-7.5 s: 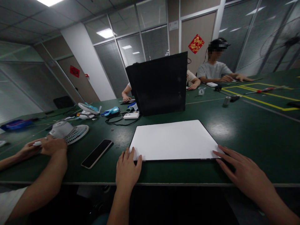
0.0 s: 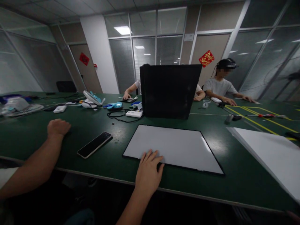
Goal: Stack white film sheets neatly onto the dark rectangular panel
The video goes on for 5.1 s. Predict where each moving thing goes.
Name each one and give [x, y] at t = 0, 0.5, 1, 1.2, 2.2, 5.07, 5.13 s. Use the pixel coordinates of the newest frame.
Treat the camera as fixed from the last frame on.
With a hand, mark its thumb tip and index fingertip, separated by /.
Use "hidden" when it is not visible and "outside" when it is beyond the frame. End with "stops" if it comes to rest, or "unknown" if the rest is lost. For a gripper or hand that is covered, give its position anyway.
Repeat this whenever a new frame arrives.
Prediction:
glossy translucent film sheet: [171, 147] [160, 145] [160, 145] [160, 145] hidden hidden hidden
opaque white film sheet: [273, 155] [240, 152] [208, 149] [207, 149] [177, 149] [173, 146] [173, 146]
matte translucent film sheet: hidden hidden [276, 154] [276, 154] [276, 154] hidden [211, 143]
left hand: [161, 165]/[164, 158] [161, 164]/[165, 158] [158, 162]/[154, 145] [158, 162]/[155, 146] [156, 164]/[157, 152] stops

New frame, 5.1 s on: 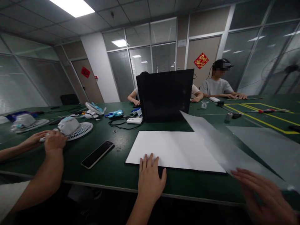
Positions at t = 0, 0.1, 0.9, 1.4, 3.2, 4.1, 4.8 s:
matte translucent film sheet: hidden [208, 144] [175, 152] [172, 149] [174, 149] hidden hidden
glossy translucent film sheet: [274, 150] [274, 150] [274, 150] [274, 150] [252, 160] [174, 150] [171, 150]

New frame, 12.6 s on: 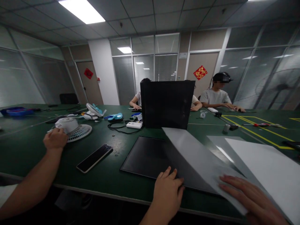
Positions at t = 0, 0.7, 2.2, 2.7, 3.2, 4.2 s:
matte translucent film sheet: [204, 162] [169, 162] [174, 159] [174, 159] [174, 159] hidden
left hand: [183, 187]/[185, 181] [156, 176]/[154, 163] [134, 166]/[132, 162] stops
right hand: [244, 209]/[224, 189] [213, 188]/[208, 180] unknown

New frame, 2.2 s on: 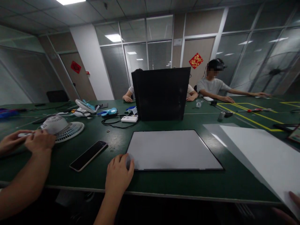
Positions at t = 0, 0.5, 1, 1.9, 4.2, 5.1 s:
opaque white film sheet: [265, 153] [265, 153] [265, 153] [265, 153] [175, 153] [170, 149]

